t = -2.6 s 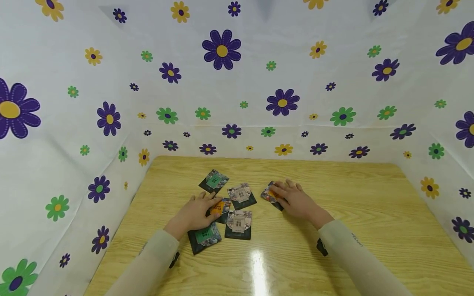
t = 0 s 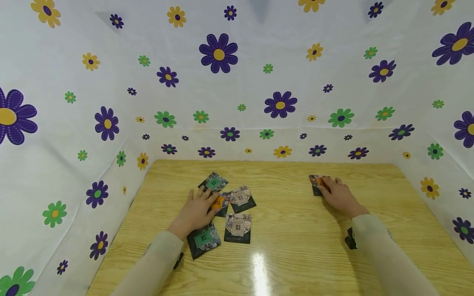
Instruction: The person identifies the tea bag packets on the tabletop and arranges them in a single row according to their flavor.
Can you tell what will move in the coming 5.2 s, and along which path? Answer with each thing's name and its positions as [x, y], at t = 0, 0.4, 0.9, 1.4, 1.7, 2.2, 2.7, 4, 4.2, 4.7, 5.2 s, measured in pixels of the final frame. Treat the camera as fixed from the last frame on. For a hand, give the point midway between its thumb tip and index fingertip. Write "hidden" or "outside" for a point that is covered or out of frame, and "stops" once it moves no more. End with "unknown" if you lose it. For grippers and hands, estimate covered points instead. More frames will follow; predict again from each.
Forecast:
orange-label tea bag packet: [218, 204] [222, 197] [231, 190] [241, 186] [247, 186] [256, 186] [266, 187] [287, 186] [290, 186] [292, 186] [294, 186]
left hand: [222, 199] [227, 192] [235, 186] [246, 181] unknown

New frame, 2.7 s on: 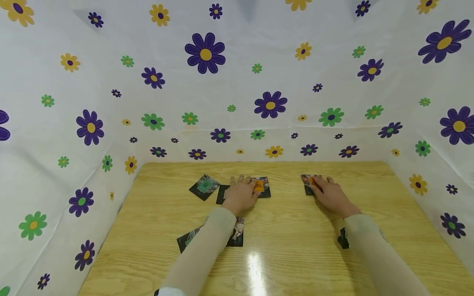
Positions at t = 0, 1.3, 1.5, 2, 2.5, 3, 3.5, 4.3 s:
orange-label tea bag packet: [258, 187] [279, 186] [282, 186] [284, 186] [286, 186] stops

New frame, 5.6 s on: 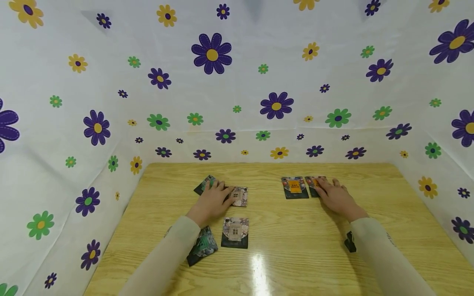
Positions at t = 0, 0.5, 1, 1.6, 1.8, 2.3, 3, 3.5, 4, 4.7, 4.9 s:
beige-label tea bag packet: [234, 197] [236, 198] [238, 200] [239, 200] [240, 200] [243, 198] [248, 196] [252, 194] [255, 193] [260, 190] hidden
left hand: [237, 191] [233, 193] [239, 192] [239, 193] [241, 194] [243, 192] [250, 191] [255, 191] [258, 189] [262, 187] unknown

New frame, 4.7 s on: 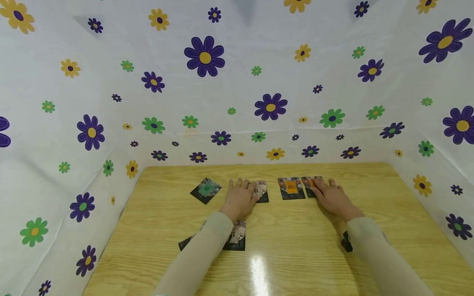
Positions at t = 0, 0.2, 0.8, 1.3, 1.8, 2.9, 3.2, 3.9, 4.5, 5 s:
beige-label tea bag packet: [256, 192] hidden hidden hidden [268, 189] stops

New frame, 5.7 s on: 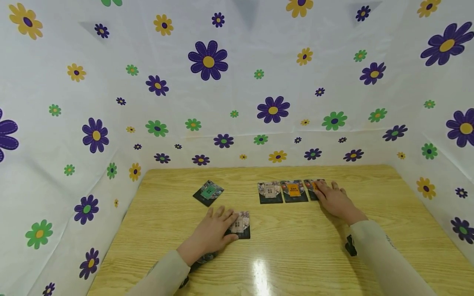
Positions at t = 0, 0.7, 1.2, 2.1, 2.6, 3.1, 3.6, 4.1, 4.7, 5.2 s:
beige-label tea bag packet: [238, 224] [240, 213] [241, 207] [244, 199] [246, 195] stops
left hand: [239, 222] [240, 211] [242, 204] unknown

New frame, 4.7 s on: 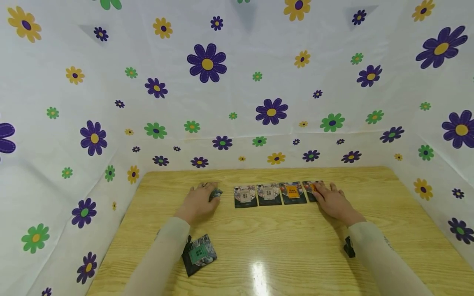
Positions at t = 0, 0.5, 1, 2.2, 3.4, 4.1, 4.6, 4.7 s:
green-label tea bag packet: [207, 195] [208, 195] [209, 197] [217, 199] hidden [221, 198] stops
left hand: [221, 188] [209, 191] [211, 193] [220, 195] unknown

